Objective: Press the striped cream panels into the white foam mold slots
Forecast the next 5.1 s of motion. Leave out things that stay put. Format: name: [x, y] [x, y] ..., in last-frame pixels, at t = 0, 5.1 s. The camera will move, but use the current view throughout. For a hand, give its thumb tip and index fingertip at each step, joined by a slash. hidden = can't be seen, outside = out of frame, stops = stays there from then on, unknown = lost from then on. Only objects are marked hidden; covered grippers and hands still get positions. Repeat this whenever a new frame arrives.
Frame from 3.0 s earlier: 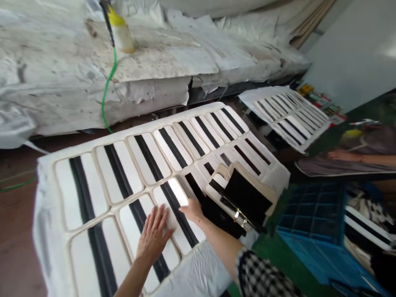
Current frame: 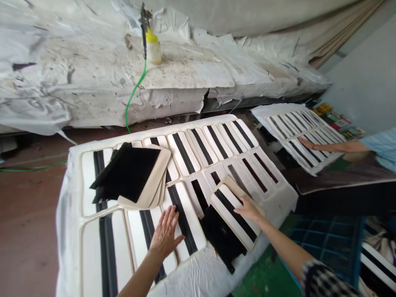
cream panel with black stripe: [235, 214] [211, 207]
left hand: [182, 234]/[178, 213] [202, 205]/[200, 210]

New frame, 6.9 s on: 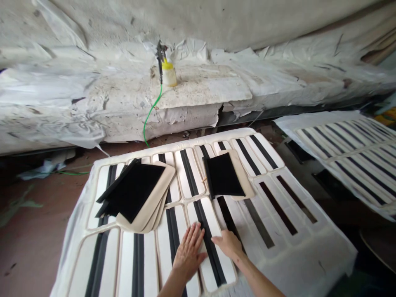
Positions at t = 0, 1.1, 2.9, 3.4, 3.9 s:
cream panel with black stripe: [228, 175] [242, 162] [268, 228] [250, 230] [242, 229]
left hand: [201, 252]/[204, 230] [210, 241]/[208, 228] [219, 246]/[218, 227] [217, 243]/[218, 227] [221, 237]/[219, 225]
right hand: [213, 236]/[217, 238] [264, 168]/[258, 166] [273, 236]/[268, 237] [248, 222]/[248, 228] [239, 220]/[240, 224]

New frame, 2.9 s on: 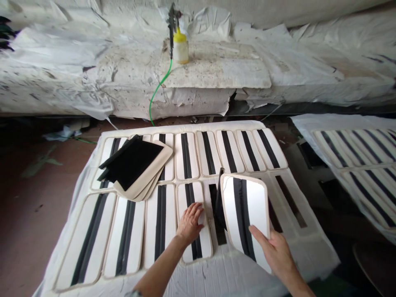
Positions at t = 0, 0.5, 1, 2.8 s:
cream panel with black stripe: [246, 219] [231, 219] [224, 217] [223, 212]
left hand: [199, 226]/[203, 210] [199, 223]/[202, 210] [204, 219]/[204, 208] [211, 215]/[210, 197]
right hand: [249, 227]/[245, 227] [232, 211]/[231, 217] [224, 208]/[225, 212] [234, 231]/[238, 220]

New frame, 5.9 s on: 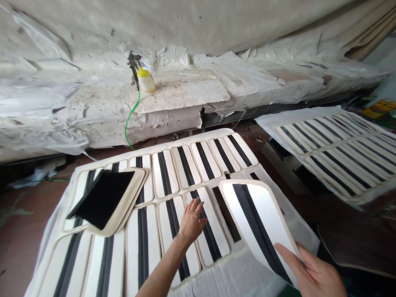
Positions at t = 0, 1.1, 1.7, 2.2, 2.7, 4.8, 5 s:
cream panel with black stripe: [260, 227] [238, 210] [231, 211] [231, 209] [230, 208] [238, 202] [238, 202]
cream panel with black stripe: [108, 200] [108, 200] [108, 200] [108, 200] [108, 200] hidden [230, 228]
left hand: [201, 221]/[201, 203] [207, 214]/[208, 202] [212, 209]/[209, 200] [219, 208]/[214, 194] [222, 214]/[218, 197] unknown
right hand: [277, 252]/[275, 252] [238, 203]/[245, 212] [234, 203]/[237, 208] unknown

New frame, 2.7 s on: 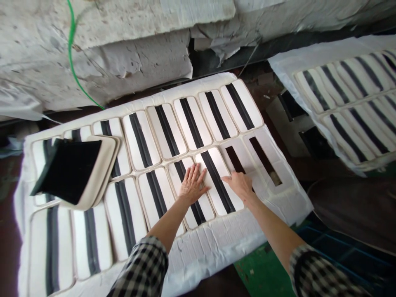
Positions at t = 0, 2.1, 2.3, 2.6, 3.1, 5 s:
cream panel with black stripe: [73, 171] hidden [216, 206] [279, 170] [292, 169] hidden

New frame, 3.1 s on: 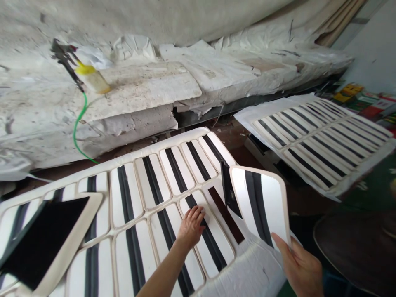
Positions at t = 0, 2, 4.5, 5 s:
cream panel with black stripe: [260, 208] hidden [223, 219] [223, 219]
cream panel with black stripe: [49, 241] [49, 241] [38, 243] [102, 275]
left hand: [203, 227]/[205, 213] [215, 212]/[216, 199] outside/[3, 292] unknown

